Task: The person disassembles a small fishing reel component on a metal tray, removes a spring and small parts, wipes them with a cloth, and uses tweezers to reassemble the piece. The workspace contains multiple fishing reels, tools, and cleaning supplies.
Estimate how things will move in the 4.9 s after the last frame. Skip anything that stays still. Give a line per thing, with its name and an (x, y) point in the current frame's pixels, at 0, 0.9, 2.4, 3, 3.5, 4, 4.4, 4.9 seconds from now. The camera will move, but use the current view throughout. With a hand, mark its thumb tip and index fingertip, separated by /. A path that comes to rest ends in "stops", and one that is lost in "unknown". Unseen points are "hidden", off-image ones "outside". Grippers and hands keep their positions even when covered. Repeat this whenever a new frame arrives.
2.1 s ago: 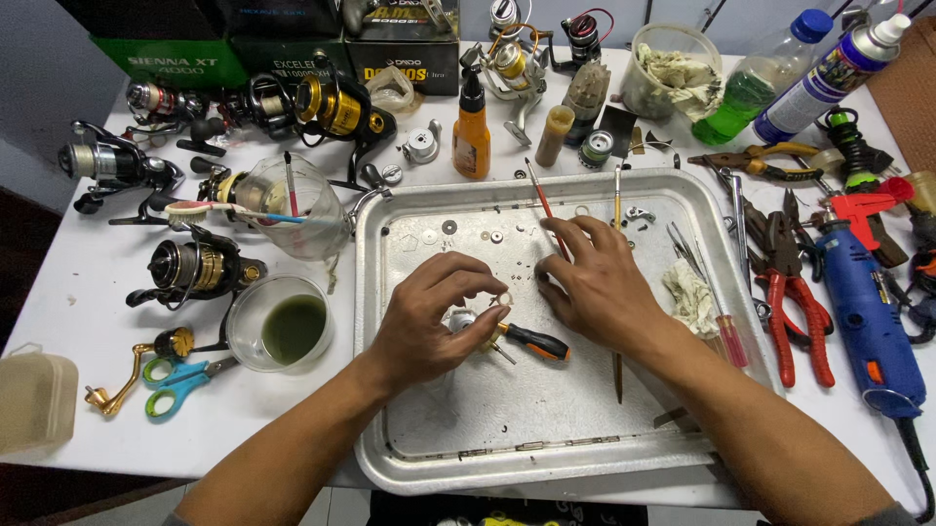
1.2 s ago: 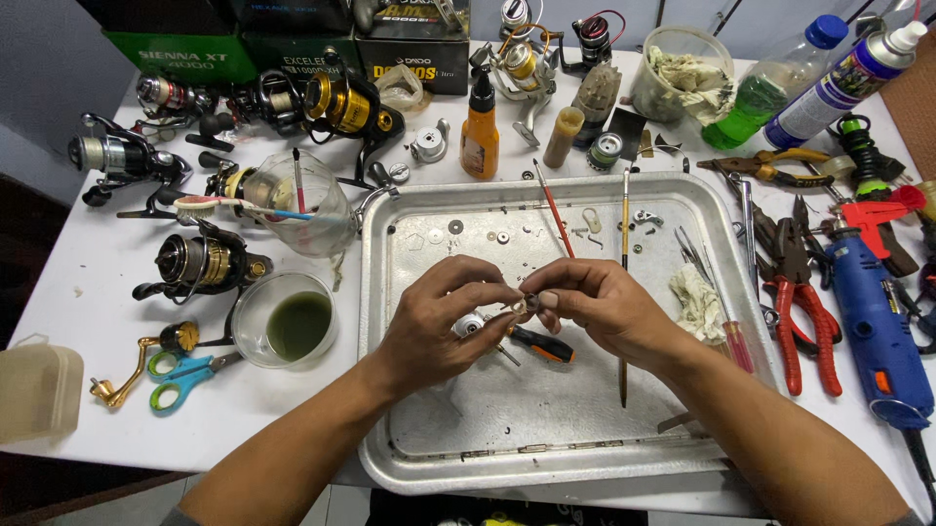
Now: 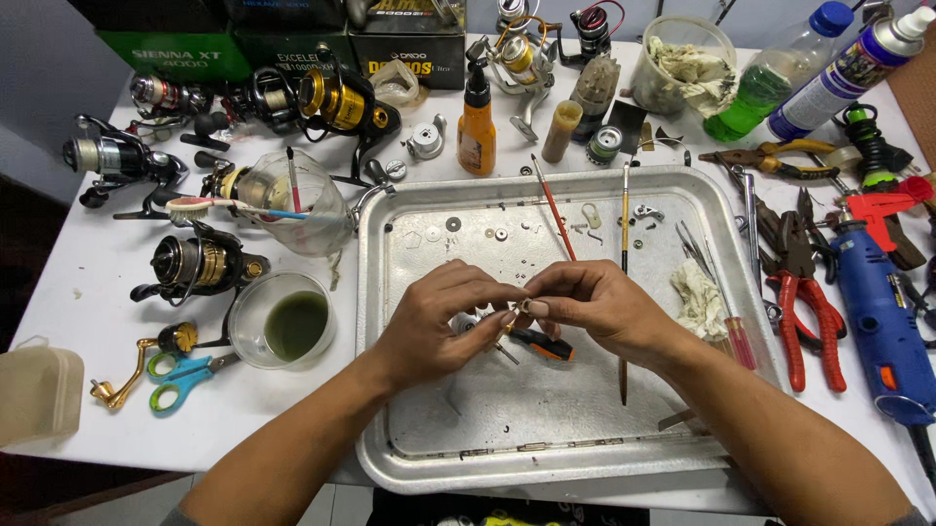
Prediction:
small cream ring part with spring: (516, 308) (514, 313) (507, 298) (497, 293) (497, 294) (498, 293) (501, 293) (505, 298)
small cylindrical metal pinion shaft: hidden hidden hidden hidden hidden (542, 369) (557, 318) (540, 295)
left hand: (515, 312)/(530, 293) (520, 320)/(529, 300) (509, 303)/(514, 285) (496, 304)/(498, 285) (500, 301)/(495, 288) (496, 306)/(495, 290) (502, 300)/(503, 284) (506, 305)/(509, 288)
right hand: (530, 309)/(520, 299) (528, 317)/(517, 308) (532, 309)/(527, 298) (494, 349)/(509, 346) (504, 353)/(518, 353) (551, 381)/(559, 369) (568, 325)/(578, 318) (549, 303)/(553, 289)

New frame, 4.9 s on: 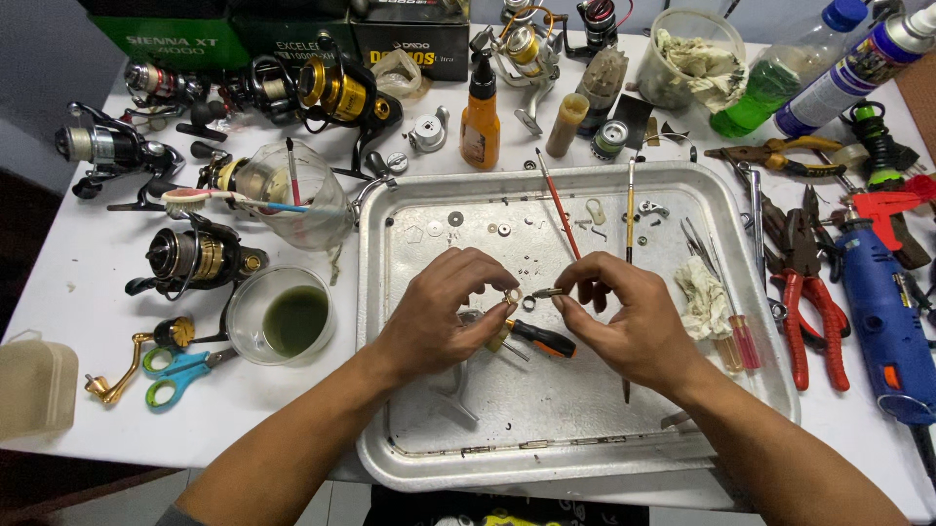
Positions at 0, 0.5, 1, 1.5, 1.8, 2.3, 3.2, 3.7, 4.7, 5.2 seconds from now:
small cream ring part with spring: (512, 295) (527, 303) (525, 305) (528, 313) (529, 318) (534, 314) (535, 306) (526, 304) (533, 308) (536, 306)
small cylindrical metal pinion shaft: (547, 292) (539, 303) (529, 309) (518, 315) (512, 319) (519, 309) (525, 307) (519, 302) (527, 308) (533, 305)
left hand: (514, 303)/(517, 285) (522, 313)/(526, 288) (524, 311)/(526, 286) (531, 325)/(537, 305) (525, 325)/(537, 307) (529, 320)/(533, 303) (526, 317)/(532, 299) stops
right hand: (557, 301)/(560, 287) (551, 311)/(543, 297) (535, 329)/(533, 288) (544, 325)/(552, 277) (543, 327)/(547, 280) (544, 321)/(550, 280) (547, 319)/(556, 274) (543, 321)/(545, 292) (543, 319)/(541, 305) (547, 313)/(547, 301)

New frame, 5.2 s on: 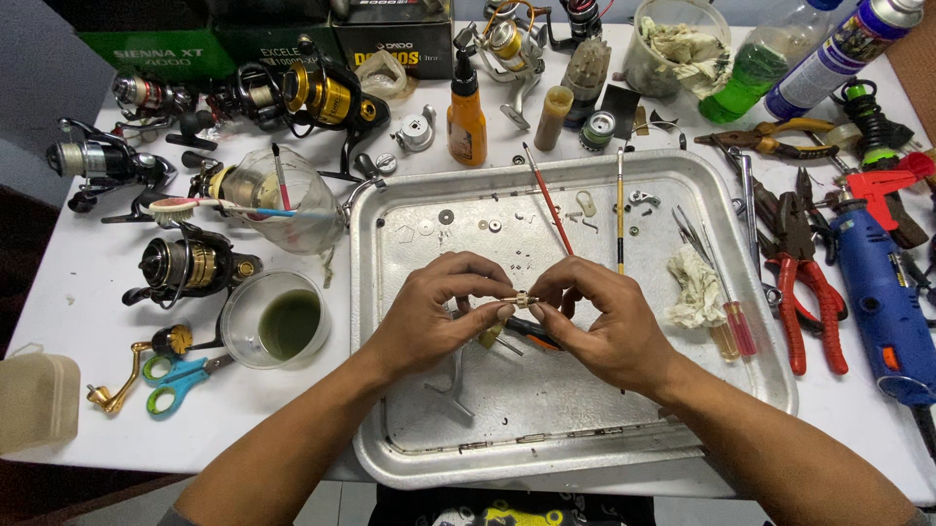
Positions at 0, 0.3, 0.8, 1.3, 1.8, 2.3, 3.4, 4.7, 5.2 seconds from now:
small cream ring part with spring: (521, 300) (520, 299) (516, 300) (509, 292) (501, 287) (498, 292) (489, 271) (497, 282) (494, 283)
small cylindrical metal pinion shaft: (518, 300) (519, 299) (520, 300) (531, 289) (536, 279) (543, 279) (540, 287) hidden hidden
left hand: (510, 308)/(517, 292) (509, 306)/(516, 293) (516, 312)/(520, 290) (507, 302)/(512, 284) (504, 298)/(506, 279) (495, 293)/(507, 275) (481, 275)/(493, 264) (494, 292)/(500, 272) (493, 293)/(498, 275)
right hand: (532, 307)/(532, 294) (531, 308)/(530, 294) (532, 304)/(528, 293) (542, 293)/(539, 280) (552, 278)/(547, 267) (556, 280)/(555, 271) (548, 284)/(552, 277) (523, 307)/(524, 289) (529, 290)/(519, 271)

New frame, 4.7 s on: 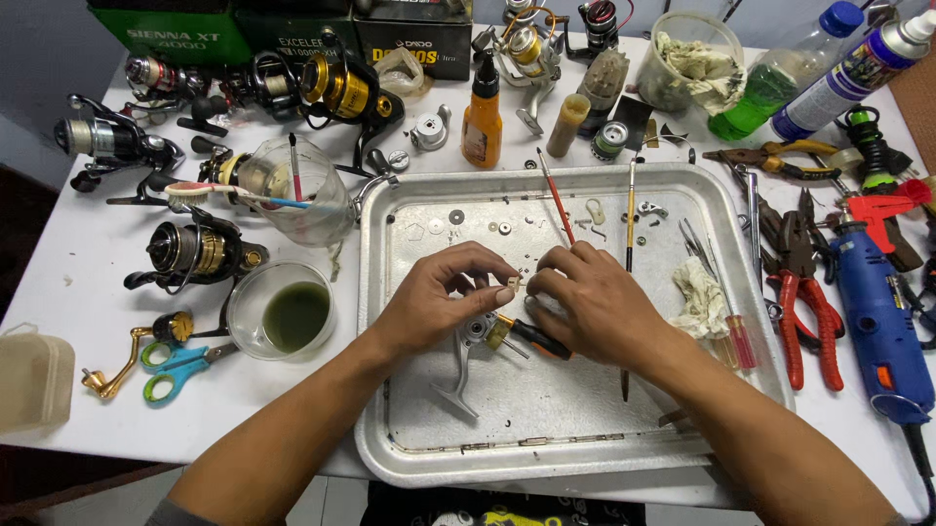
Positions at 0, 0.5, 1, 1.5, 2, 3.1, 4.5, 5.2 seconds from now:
small cream ring part with spring: (513, 283) (512, 284) (515, 299) (518, 301) (511, 297) (517, 303) (517, 290) (524, 294)
small steel ring sleeve: (529, 301) (538, 284) (541, 279) (538, 288) (543, 291) (529, 301) (523, 288) (529, 293)
left hand: (511, 293)/(516, 274) (511, 294)/(516, 276) (515, 309)/(522, 288) (517, 309)/(525, 291) (515, 311)/(516, 285) (519, 313)/(510, 305) (511, 292)/(508, 283) (515, 305)/(521, 290)
right hand: (533, 310)/(535, 292) (544, 292)/(535, 273) (553, 273)/(540, 272) (549, 285)/(534, 277) (550, 297)/(544, 289) (538, 308)/(526, 292) (522, 299)/(526, 286) (530, 298)/(530, 284)

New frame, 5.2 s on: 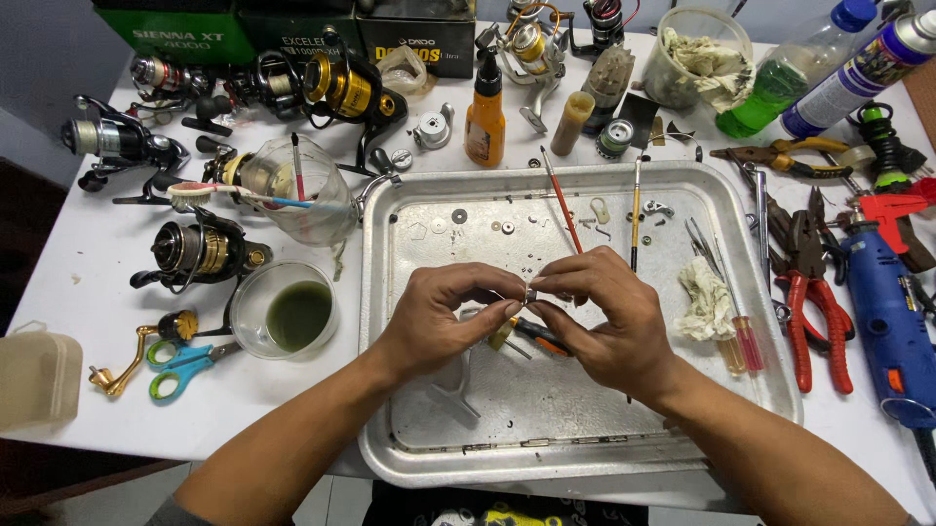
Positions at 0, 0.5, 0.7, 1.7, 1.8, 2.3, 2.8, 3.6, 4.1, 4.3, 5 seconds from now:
small cream ring part with spring: (525, 295) (526, 292) (527, 297) (531, 303) (532, 305) (534, 311) (536, 318) (531, 308) (528, 301) (530, 309) (485, 250)
small steel ring sleeve: (529, 295) (529, 292) (529, 297) hidden hidden hidden (539, 318) (532, 308) (528, 301) (530, 309) (485, 250)
left hand: (517, 306)/(523, 291) (516, 301)/(525, 294) (516, 303)/(524, 294) (525, 309)/(532, 294) (523, 306)/(533, 294) (475, 251)/(477, 233) (531, 323)/(539, 297) (527, 315)/(538, 299) (521, 310)/(524, 288) (524, 310)/(530, 292) (489, 262)/(488, 235)
right hand: (531, 299)/(532, 286) (539, 297)/(529, 279) (542, 300)/(526, 284) (543, 300)/(521, 304) (532, 309)/(515, 304) (591, 242)/(573, 241) (541, 314)/(525, 322) (537, 319)/(538, 317) (542, 302)/(538, 290) (536, 303)/(531, 299) (651, 204)/(631, 206)

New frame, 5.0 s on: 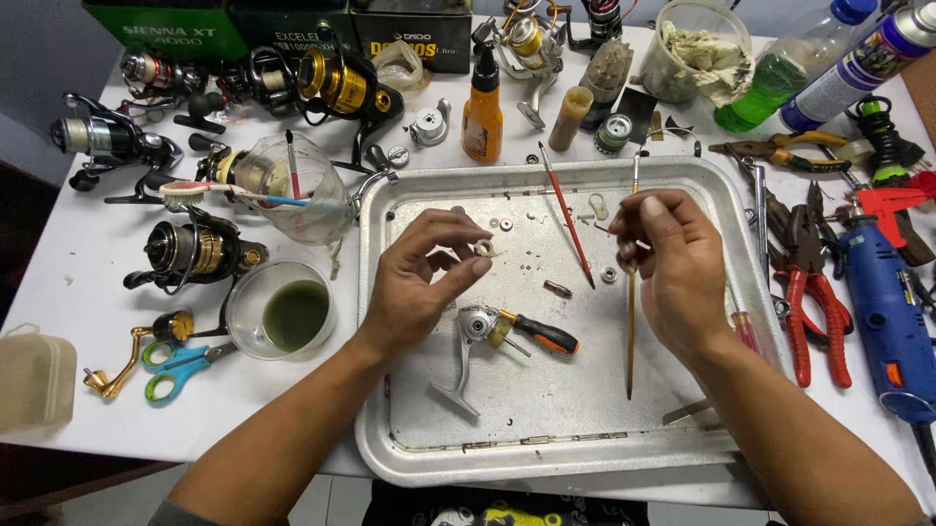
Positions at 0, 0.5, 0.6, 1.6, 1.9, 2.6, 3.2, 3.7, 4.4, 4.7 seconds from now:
small cream ring part with spring: (483, 248) (461, 224) (462, 227) (464, 228) (470, 235) (481, 245) (505, 278) (515, 299) (511, 292) (512, 303)
small steel ring sleeve: (483, 248) (461, 223) (462, 225) (464, 227) (470, 234) (481, 243) (505, 277) (515, 297) (511, 291) (512, 303)
silver fishing reel body: (474, 330) (474, 330) (474, 330) (475, 333) (471, 354) (465, 366) stops
black and orange screwdriver: (544, 333) (544, 333) (544, 333) (527, 337) (525, 351) (537, 372) stops
left hand: (487, 261)/(485, 234) (464, 232)/(462, 210) (467, 236)/(463, 212) (468, 237)/(464, 212) (474, 244)/(470, 218) (483, 257)/(484, 230) (505, 290)/(511, 259) (513, 310)/(525, 284) (509, 305)/(520, 278) (512, 317)/(523, 288)
right hand: (650, 200)/(630, 203) (669, 209)/(666, 194) (625, 228)/(615, 218) (519, 356)/(519, 325) (520, 368)/(518, 345) (544, 310)/(545, 299) (553, 284)/(554, 274) (548, 296)/(547, 272) (552, 275)/(552, 266) (545, 279)/(548, 270)

